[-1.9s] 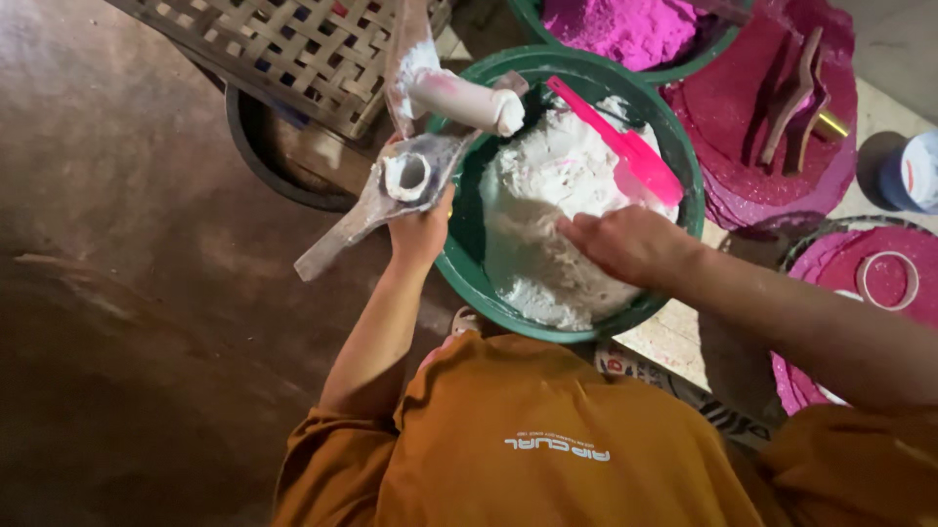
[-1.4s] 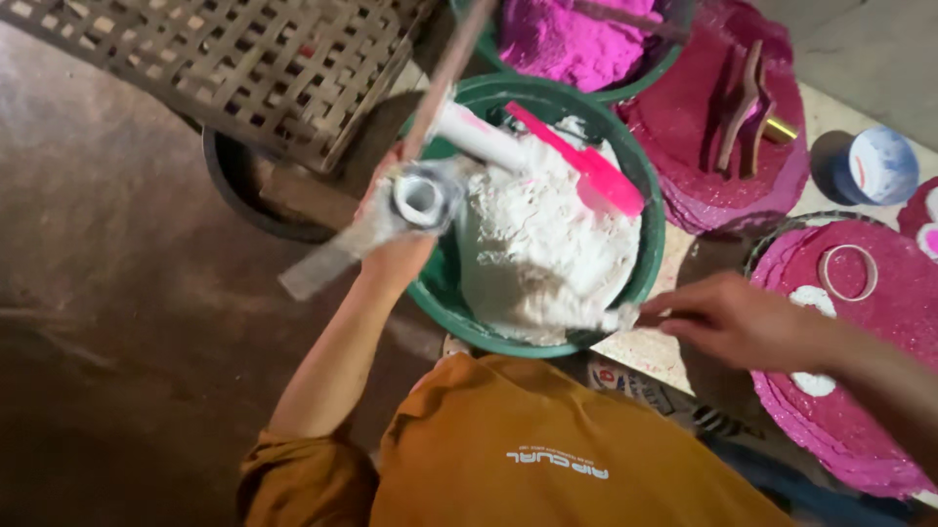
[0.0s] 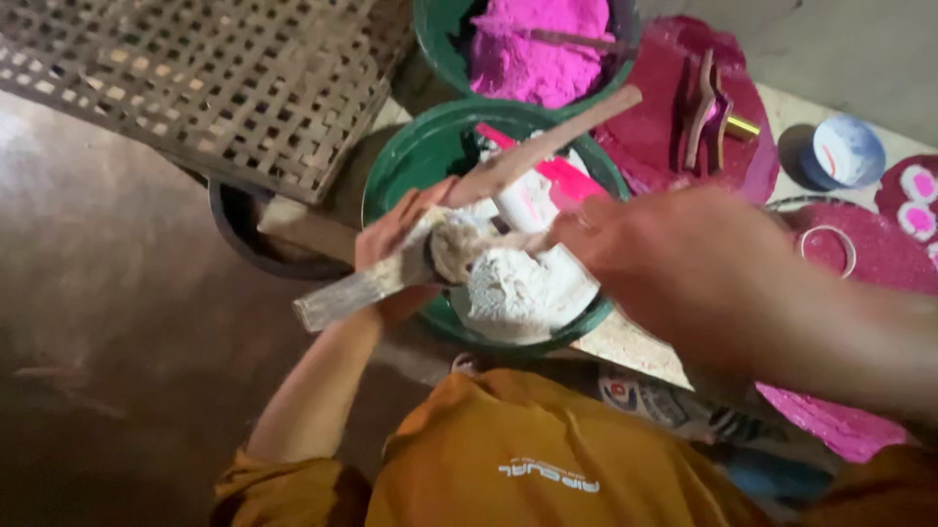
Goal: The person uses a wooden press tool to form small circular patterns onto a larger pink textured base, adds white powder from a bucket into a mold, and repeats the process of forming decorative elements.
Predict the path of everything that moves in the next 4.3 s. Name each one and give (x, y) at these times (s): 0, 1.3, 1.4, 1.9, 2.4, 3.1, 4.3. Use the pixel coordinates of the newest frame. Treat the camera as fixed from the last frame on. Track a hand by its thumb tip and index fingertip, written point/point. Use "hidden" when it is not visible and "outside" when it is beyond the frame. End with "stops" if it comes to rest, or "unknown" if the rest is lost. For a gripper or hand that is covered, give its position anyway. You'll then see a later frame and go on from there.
wooden dough press with brass nozzle: (447, 242) (364, 133) (392, 141) (729, 319) outside outside outside
wooden stick for white dough: (516, 242) (464, 285) (459, 295) (499, 320) (539, 346) stops
round woven tray with pink mesh sheets: (857, 315) (857, 315) (857, 315) (857, 315) (857, 315) (869, 339) outside
left hand: (466, 257)/(451, 181) (400, 163)/(389, 149) (429, 180)/(431, 168) (647, 333)/(662, 305) (906, 426)/(935, 400) (757, 255)/(769, 232) outside
right hand: (651, 272)/(600, 233) (522, 326)/(495, 280) (516, 312)/(511, 249) (934, 382)/(930, 298) outside outside outside

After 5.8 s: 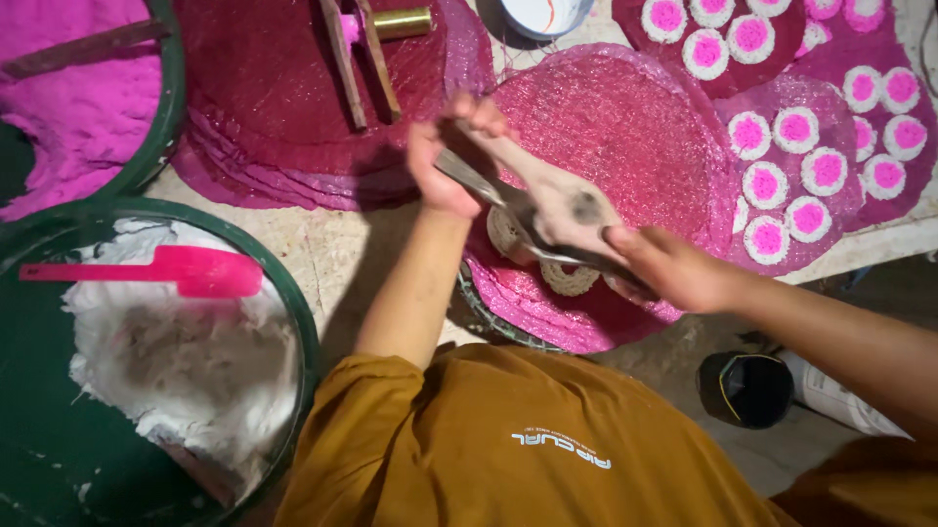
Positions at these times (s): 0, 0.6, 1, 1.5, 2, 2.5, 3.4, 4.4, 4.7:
wooden dough press with brass nozzle: (550, 212) (710, 248) (738, 251) (607, 206) (531, 137) (544, 117) (714, 191) (602, 466) (592, 513)
thin white ring mold: (513, 231) (517, 227) (519, 159) (519, 174) (519, 174) (519, 174) (510, 164) (548, 120) (548, 120)
left hand: (434, 117)/(465, 116) (518, 266)/(518, 186) (521, 206)/(511, 112) (498, 108)/(554, 73) (388, 35)/(431, 58) (423, 24)/(453, 46) (533, 196)/(505, 114) (652, 508)/(662, 475) (559, 495)/(564, 468)
right hand: (619, 235)/(619, 284) (785, 327)/(662, 281) (806, 332)/(686, 285) (663, 231)/(607, 251) (588, 151)/(599, 201) (591, 141)/(598, 145) (756, 258)/(675, 255) (712, 521)/(737, 434) outside/(670, 506)

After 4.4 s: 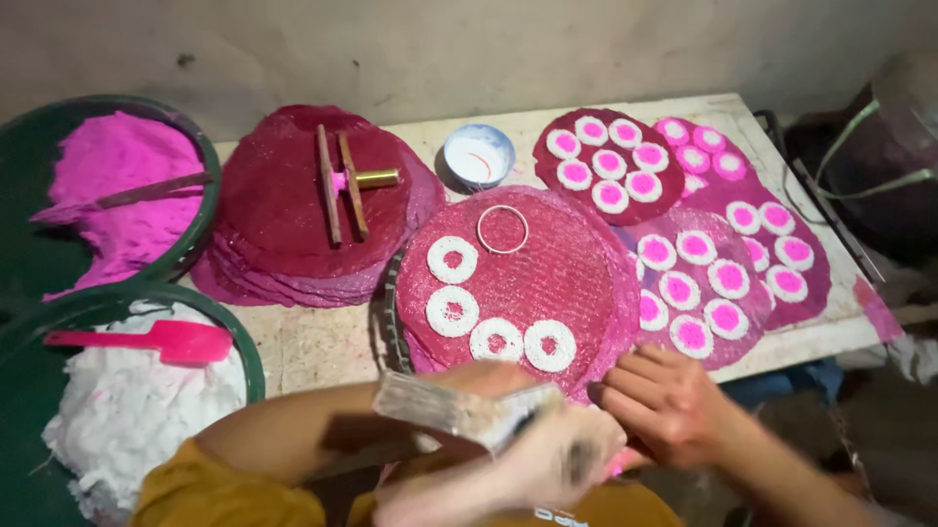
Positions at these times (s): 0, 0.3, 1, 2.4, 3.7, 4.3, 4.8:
wooden dough press with brass nozzle: (506, 439) (501, 483) outside outside outside outside outside
wooden stick for white dough: hidden hidden hidden (27, 469) outside outside outside
left hand: (556, 477)/(566, 450) (477, 480)/(484, 460) outside outside outside outside outside
right hand: (595, 466)/(602, 386) (572, 507)/(561, 459) (72, 371)/outside (56, 458)/(34, 465) outside outside outside

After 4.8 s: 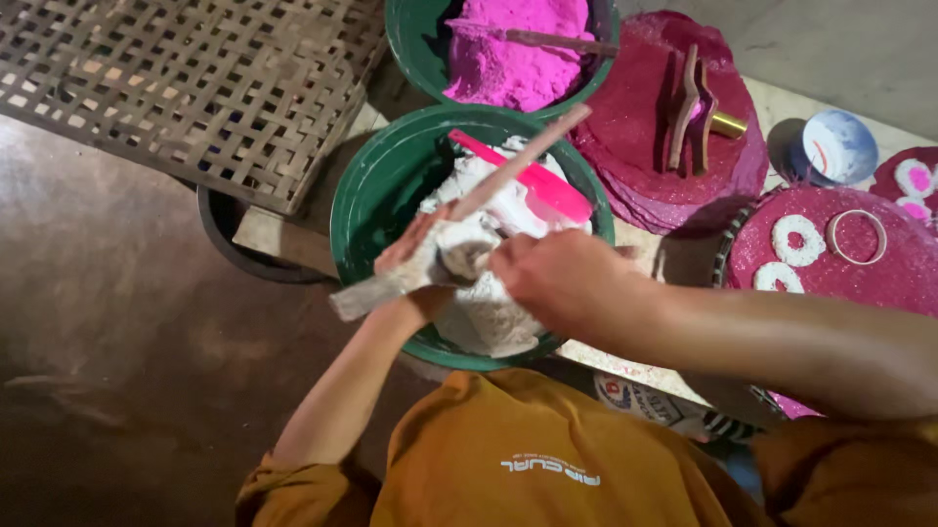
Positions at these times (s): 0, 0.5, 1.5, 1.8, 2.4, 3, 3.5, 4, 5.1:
wooden dough press with brass nozzle: (454, 249) (447, 234) (403, 196) (353, 158) (673, 322) outside outside outside outside
wooden stick for white dough: (491, 255) (476, 239) (466, 228) (472, 280) (496, 296) (521, 313) stops
round woven tray with pink mesh sheets: (843, 293) (843, 293) (843, 293) (843, 293) (843, 293) (843, 293) (834, 324) (899, 306) (929, 298)
left hand: (477, 262)/(455, 189) (482, 259)/(460, 182) (432, 206)/(386, 150) (390, 183)/(376, 162) (650, 355)/(641, 315) (871, 444)/(901, 436) (809, 205)/(800, 202) (778, 313)/(788, 263) (928, 140)/outside
right hand: (524, 277)/(506, 255) (513, 255)/(505, 238) (501, 266)/(492, 234) (526, 311)/(504, 277) (914, 353)/(901, 250) outside outside outside outside

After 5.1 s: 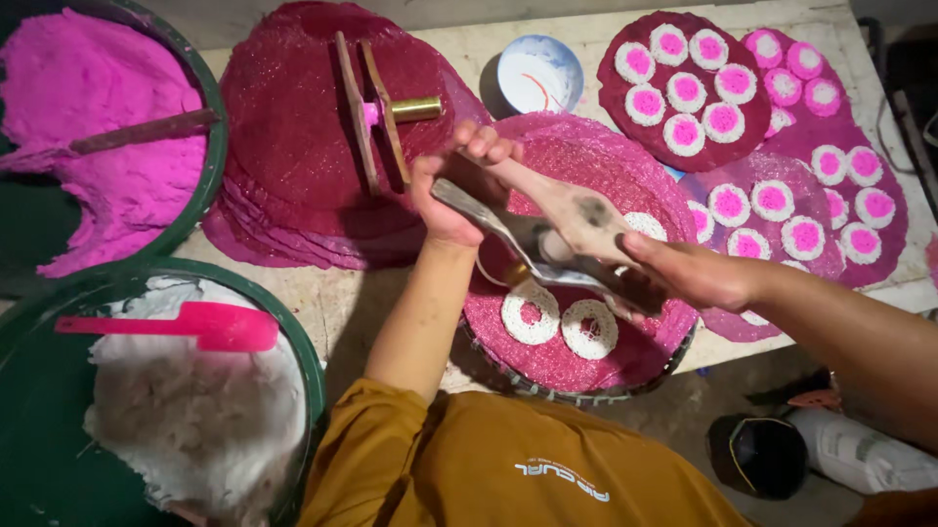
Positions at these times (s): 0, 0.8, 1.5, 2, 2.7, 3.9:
wooden dough press with brass nozzle: (557, 227) (539, 203) (664, 201) (768, 252) (648, 225) (545, 142)
thin white ring mold: (503, 259) (503, 259) (503, 259) (525, 221) (531, 193) (529, 197)
left hand: (435, 155)/(459, 142) (428, 125)/(454, 137) (514, 209)/(518, 161) (518, 262)/(524, 171) (551, 170)/(540, 125) (434, 54)/(465, 84)
right hand: (630, 235)/(606, 267) (591, 234)/(592, 260) (728, 235)/(700, 281) (829, 326)/(726, 301) (701, 260)/(649, 284) (589, 165)/(592, 177)

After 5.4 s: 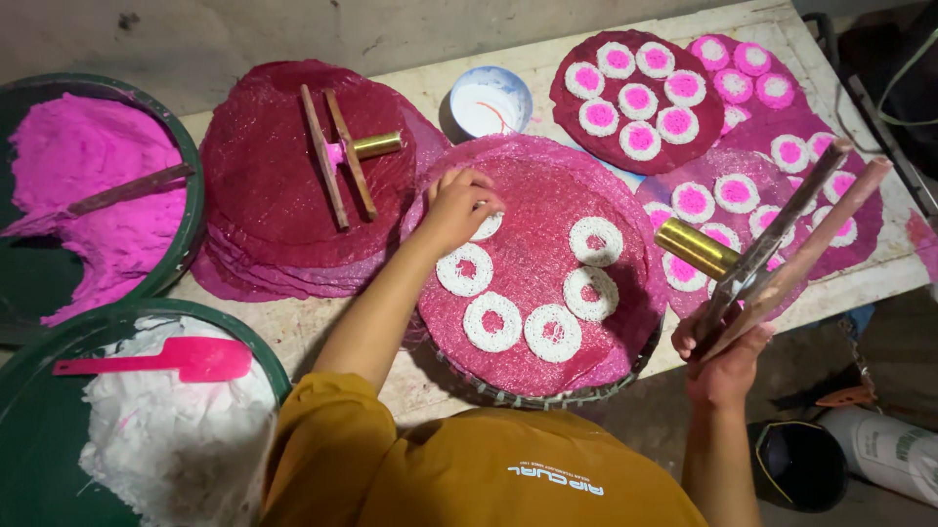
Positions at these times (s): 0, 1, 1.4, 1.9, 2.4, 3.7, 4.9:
wooden dough press with brass nozzle: (755, 263) (741, 265) (744, 265) (752, 288) outside outside outside
thin white ring mold: (475, 214) (472, 215) (510, 219) (524, 275) (503, 287) stops
left hand: (498, 212)/(497, 211) (489, 244)/(460, 179) (524, 254)/(497, 183) (526, 326)/(524, 295) (583, 521)/outside outside outside
right hand: (779, 332)/(706, 319) (764, 326)/(694, 312) (768, 332)/(701, 314) (774, 364)/(715, 335) outside/(546, 451) outside outside

